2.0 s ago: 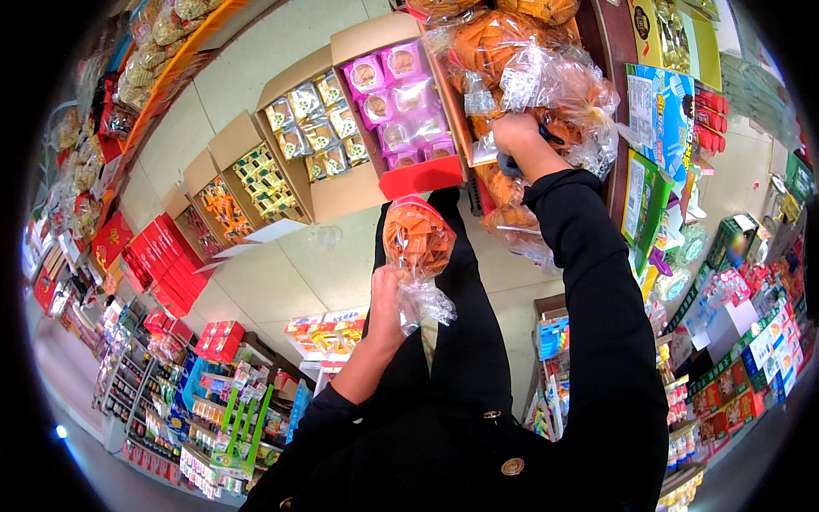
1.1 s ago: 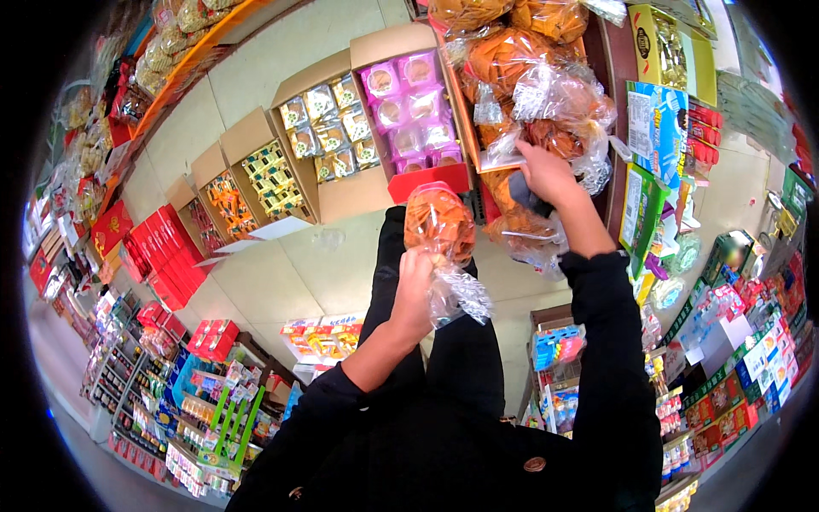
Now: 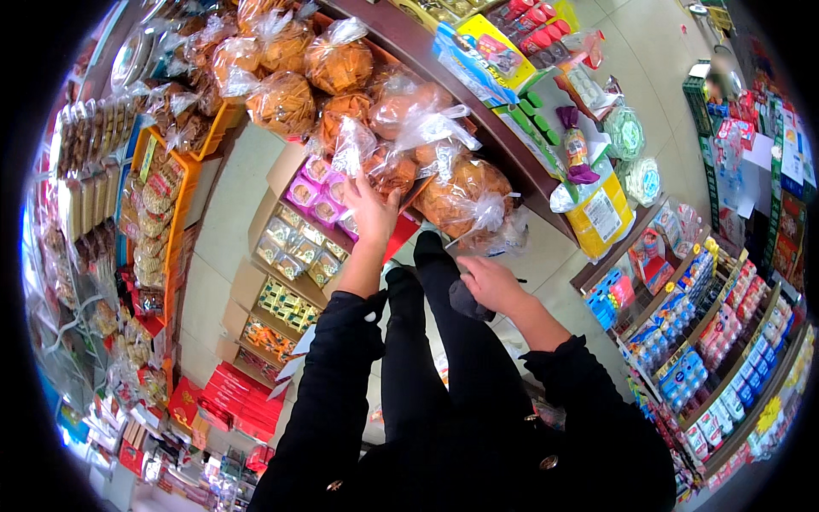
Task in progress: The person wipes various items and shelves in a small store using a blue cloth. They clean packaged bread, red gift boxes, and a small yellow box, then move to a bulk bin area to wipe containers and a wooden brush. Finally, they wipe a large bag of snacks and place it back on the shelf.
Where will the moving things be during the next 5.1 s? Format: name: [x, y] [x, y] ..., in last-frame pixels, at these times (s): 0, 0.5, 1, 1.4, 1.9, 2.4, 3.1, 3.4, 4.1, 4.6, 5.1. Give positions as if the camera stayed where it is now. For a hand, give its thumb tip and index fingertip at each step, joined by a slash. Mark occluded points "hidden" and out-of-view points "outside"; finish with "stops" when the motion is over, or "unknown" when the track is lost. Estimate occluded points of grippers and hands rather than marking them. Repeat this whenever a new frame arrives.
dark blue-grey cloth: [468, 301] [474, 317] [474, 311] [460, 314] [459, 340] [503, 297] [504, 275] [530, 297] [527, 267] [458, 172] [465, 163]
pair of large clear bags of orange snacks: [470, 202] [470, 202] [470, 202] [470, 202] [470, 202] [468, 204] [462, 204] [469, 209] [470, 303] [416, 320] [402, 306]
left hand: [393, 193]/[356, 168] [403, 157]/[377, 141] [393, 173]/[354, 150] [424, 299]/[418, 290] [460, 359]/[462, 350] [464, 207]/[449, 179] [491, 244]/[497, 225] [485, 241]/[491, 222] [470, 357]/[480, 342] [417, 382]/[417, 371] [398, 365]/[398, 352]
right hand: [464, 277]/[462, 259] [471, 295]/[469, 279] [476, 290]/[480, 275] [476, 297]/[465, 299] [463, 349]/[471, 332] [503, 286]/[526, 255] [506, 274]/[521, 238] [532, 294]/[543, 268] [534, 266]/[530, 251] [468, 173]/[461, 162] [463, 172]/[458, 161]

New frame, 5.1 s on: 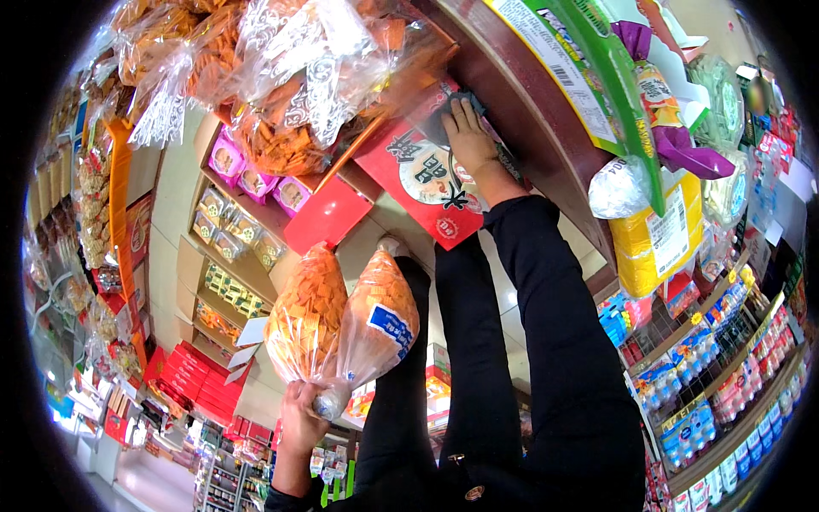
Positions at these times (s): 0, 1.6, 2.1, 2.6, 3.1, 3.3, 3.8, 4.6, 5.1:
dark blue-grey cloth: [454, 118] [440, 220] [430, 218] [506, 344] [518, 256] [508, 246] [500, 242] [519, 399] [533, 361]
pair of large clear bags of orange snacks: [340, 320] [347, 309] [355, 319] [391, 333] [448, 190] [444, 183] stops
left hand: [324, 406]/[323, 391] [338, 396]/[330, 384] [341, 411]/[336, 399] [386, 443]/[396, 427] [485, 261]/[504, 221] [507, 264]/[513, 204] [389, 168]/[422, 108] [446, 415]/[474, 388] [492, 297]/[494, 291]
right hand: [449, 130]/[444, 114] [450, 221]/[437, 208] [441, 222]/[430, 212] [521, 346]/[512, 310] [527, 257]/[530, 219] [513, 244]/[523, 210] [506, 248]/[531, 219] [524, 400]/[534, 389] [537, 374]/[549, 354]

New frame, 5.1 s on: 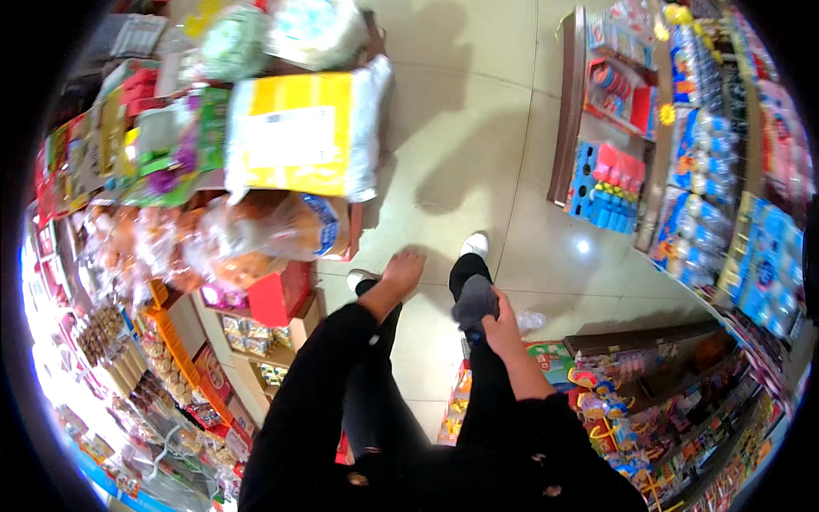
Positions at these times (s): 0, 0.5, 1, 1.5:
dark blue-grey cloth: [473, 305] [471, 296] [474, 339] [456, 389]
left hand: [414, 270]/[418, 263] [425, 201]/[427, 196] [352, 313]/[347, 299] [424, 333]/[417, 335]
right hand: [490, 316]/[492, 286] [482, 304]/[480, 282] [488, 347]/[488, 322] [470, 393]/[469, 380]

